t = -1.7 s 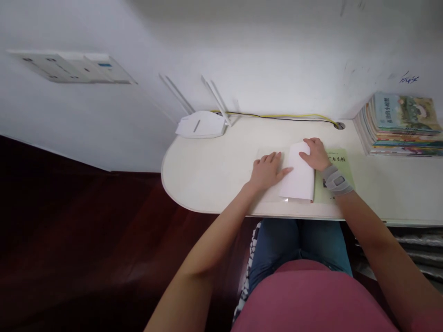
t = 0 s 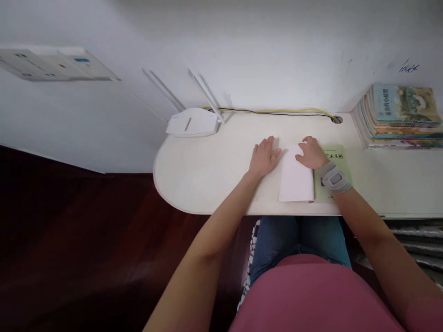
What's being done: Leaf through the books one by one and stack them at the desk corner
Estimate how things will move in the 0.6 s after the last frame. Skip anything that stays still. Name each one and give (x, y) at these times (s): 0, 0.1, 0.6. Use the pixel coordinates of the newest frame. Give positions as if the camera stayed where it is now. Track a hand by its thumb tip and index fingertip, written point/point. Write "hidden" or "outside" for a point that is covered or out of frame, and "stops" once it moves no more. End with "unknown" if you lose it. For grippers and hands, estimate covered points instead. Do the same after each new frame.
left hand: (276, 149)/(272, 140) (266, 149)/(266, 144) (257, 165)/(264, 161)

